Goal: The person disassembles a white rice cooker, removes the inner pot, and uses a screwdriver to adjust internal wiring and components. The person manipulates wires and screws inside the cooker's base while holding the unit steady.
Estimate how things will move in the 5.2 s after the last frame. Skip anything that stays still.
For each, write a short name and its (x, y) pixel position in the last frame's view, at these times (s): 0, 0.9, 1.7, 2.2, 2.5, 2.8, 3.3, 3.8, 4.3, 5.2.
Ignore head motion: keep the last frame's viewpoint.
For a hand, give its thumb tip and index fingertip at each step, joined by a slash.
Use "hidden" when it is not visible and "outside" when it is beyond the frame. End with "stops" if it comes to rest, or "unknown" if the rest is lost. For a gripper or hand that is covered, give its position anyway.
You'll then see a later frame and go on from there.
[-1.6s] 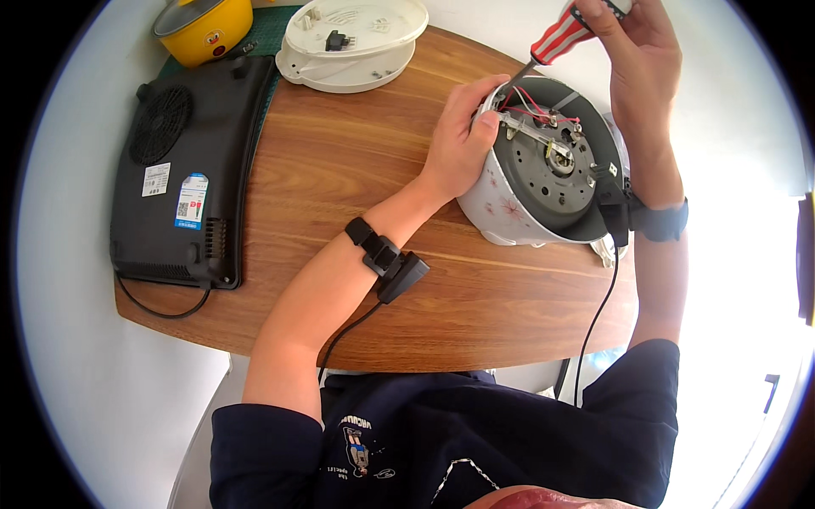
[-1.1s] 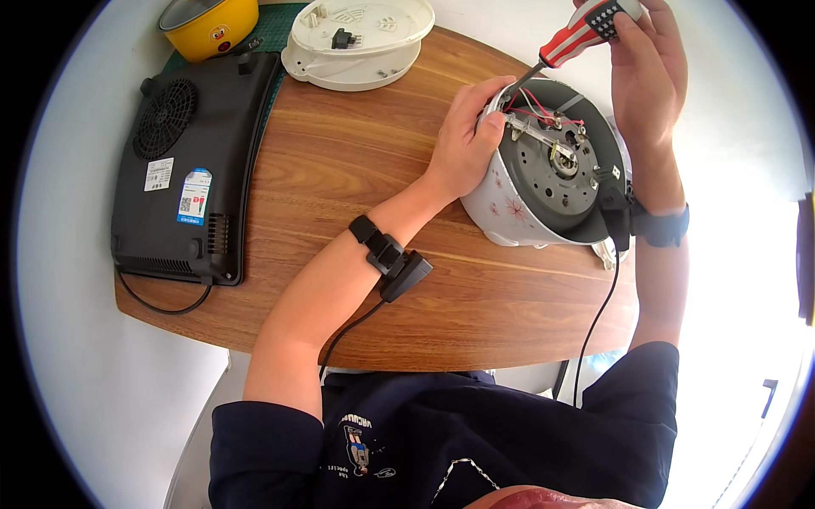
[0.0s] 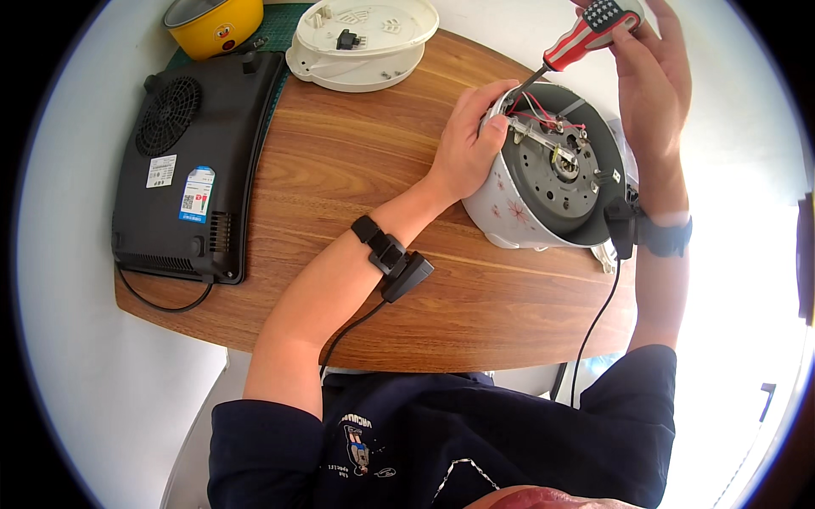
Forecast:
stars-and-stripes handled screwdriver: (573, 45) (576, 49) (603, 51) hidden hidden hidden hidden hidden hidden hidden
right hand: (601, 7)/outside (602, 19)/outside (663, 33)/outside (536, 59)/(545, 51) (521, 93)/(535, 91) (524, 99)/(530, 93) stops

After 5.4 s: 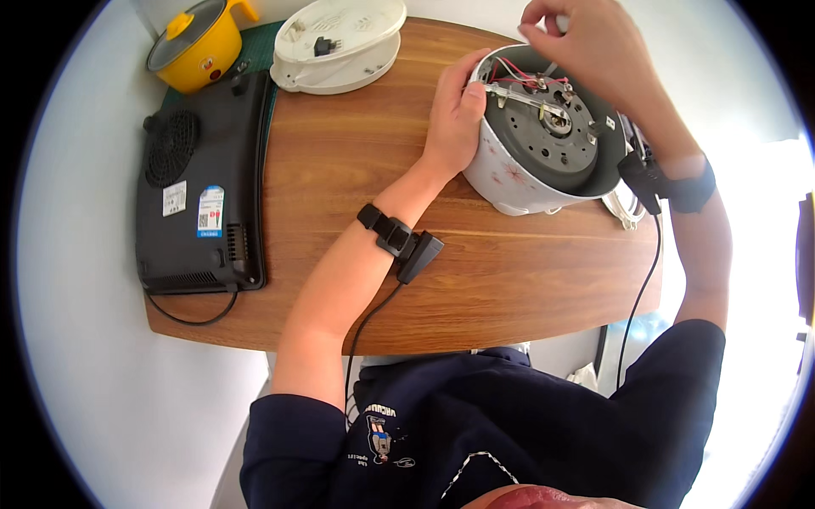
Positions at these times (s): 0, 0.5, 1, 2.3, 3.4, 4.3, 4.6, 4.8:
white rice cooker body: (544, 130) (529, 127) (516, 122) (535, 127) (523, 123) (535, 120) (534, 124) (527, 122)
stars-and-stripes handled screwdriver: hidden (665, 162) hidden (673, 205) (579, 110) (519, 136) (501, 160) (498, 161)
left hand: (475, 82)/(483, 56) (457, 80)/(468, 52) (453, 74)/(455, 49) (461, 85)/(467, 55) (455, 76)/(461, 50) (455, 79)/(464, 52) (442, 76)/(466, 54) (425, 79)/(455, 55)
right hand: (532, 27)/(537, 23) (643, 84)/(643, 84) (578, 136)/(576, 133) (770, 235)/(773, 216) (630, 107)/(663, 81) (533, 155)/(557, 128) (526, 197)/(543, 164) (522, 197)/(540, 162)

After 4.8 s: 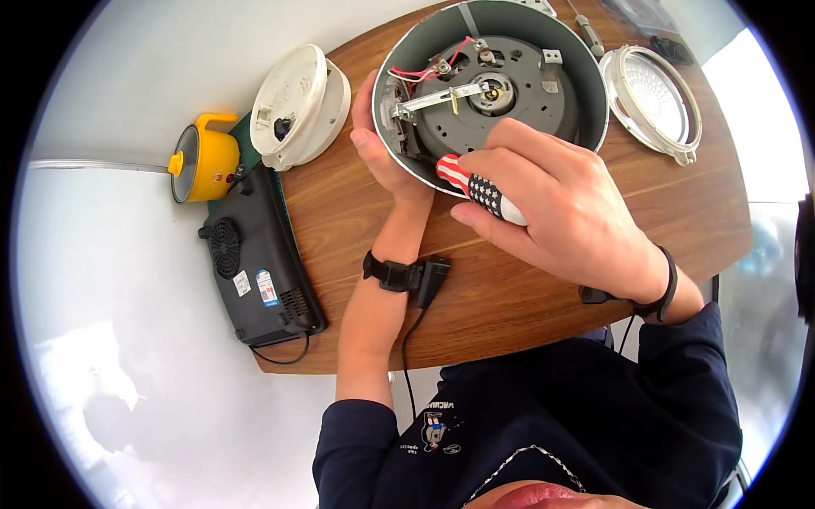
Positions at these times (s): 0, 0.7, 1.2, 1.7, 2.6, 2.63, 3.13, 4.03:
white rice cooker body: (490, 97) (475, 95) (470, 95) (469, 94) (461, 92) (461, 92) (469, 93) (477, 86)
stars-and-stripes handled screwdriver: (453, 172) (453, 169) (446, 169) (441, 165) (430, 162) (430, 163) (437, 155) (433, 148)
left hand: (344, 131)/(381, 71) (323, 143)/(358, 79) (325, 136)/(357, 80) (323, 139)/(356, 81) (309, 133)/(351, 76) (311, 132)/(351, 77) (332, 118)/(353, 74) (339, 79)/(380, 56)
right hand: (477, 212)/(472, 169) (472, 204)/(466, 165) (468, 201)/(459, 165) (460, 197)/(473, 166) (443, 193)/(463, 164) (443, 192)/(463, 163) (466, 181)/(465, 143) (452, 173)/(457, 136)

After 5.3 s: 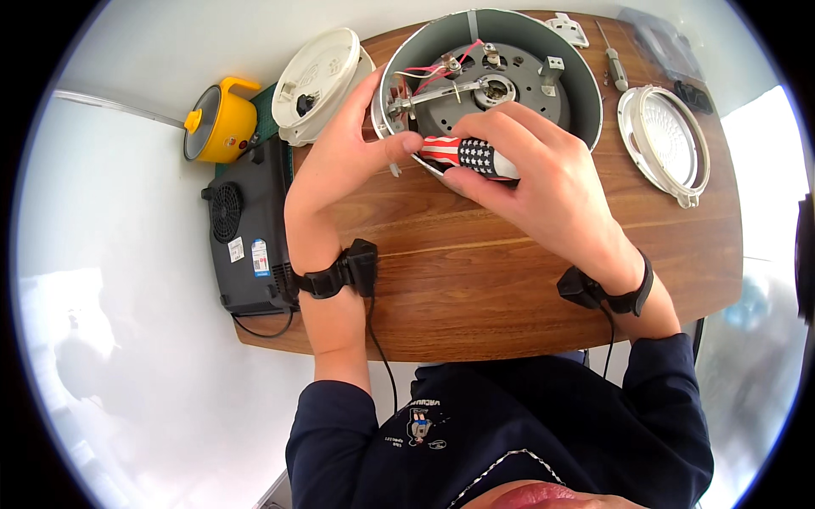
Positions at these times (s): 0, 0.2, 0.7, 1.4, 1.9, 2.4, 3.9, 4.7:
stars-and-stripes handled screwdriver: (442, 149) (442, 151) (451, 150) (474, 129) (482, 116) (479, 116) (488, 105) (483, 106)
left hand: (426, 142)/(404, 68) (419, 170)/(394, 72) (413, 172)/(396, 72) (410, 170)/(386, 72) (410, 167)/(382, 66) (386, 146)/(378, 73) (377, 108)/(382, 77) (380, 107)/(384, 74)
right hand: (459, 172)/(467, 135) (460, 169)/(470, 134) (473, 163)/(477, 127) (513, 134)/(507, 103) (520, 120)/(515, 96) (517, 119)/(512, 96) (524, 111)/(522, 83) (525, 110)/(516, 88)

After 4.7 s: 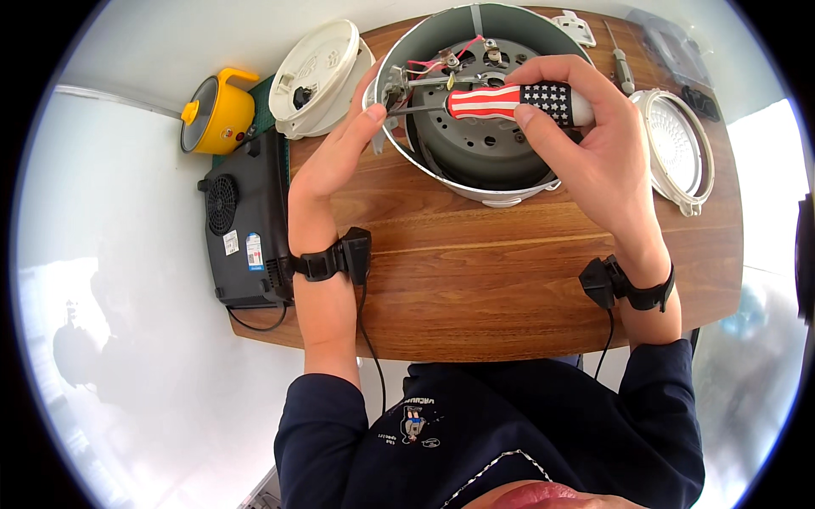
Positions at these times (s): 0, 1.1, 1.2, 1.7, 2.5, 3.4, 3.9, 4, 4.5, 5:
stars-and-stripes handled screwdriver: (484, 103) (471, 117) (475, 112) (475, 110) (476, 101) stops
right hand: (528, 109)/(519, 86) (513, 120)/(517, 92) (519, 121)/(516, 89) (520, 118)/(512, 82) (518, 109)/(498, 72) (519, 120)/(509, 65) (521, 112)/(517, 56) (519, 120)/(511, 62) (517, 114)/(514, 55) (525, 113)/(513, 53)

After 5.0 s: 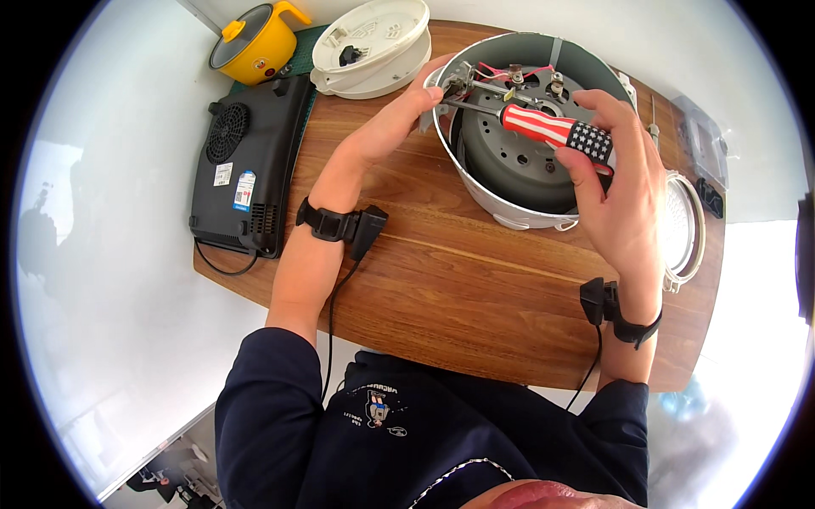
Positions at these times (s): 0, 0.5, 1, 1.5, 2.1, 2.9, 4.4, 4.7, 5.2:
stars-and-stripes handled screwdriver: (531, 123) (532, 126) (531, 131) (533, 132) (534, 132) (539, 134) (539, 131) (542, 132) (550, 133)
left hand: (439, 87)/(456, 58) (438, 88)/(457, 61) (439, 89)/(456, 62) (441, 89)/(459, 61) (446, 88)/(463, 61) (444, 89)/(464, 62) (449, 90)/(469, 63) (449, 92)/(469, 64) (450, 99)/(465, 63)
right hand: (565, 152)/(580, 97) (570, 155)/(582, 105) (563, 156)/(575, 108) (561, 161)/(574, 109) (561, 157)/(577, 108) (570, 161)/(580, 113) (565, 160)/(582, 109) (577, 164)/(584, 117) (585, 165)/(593, 122)

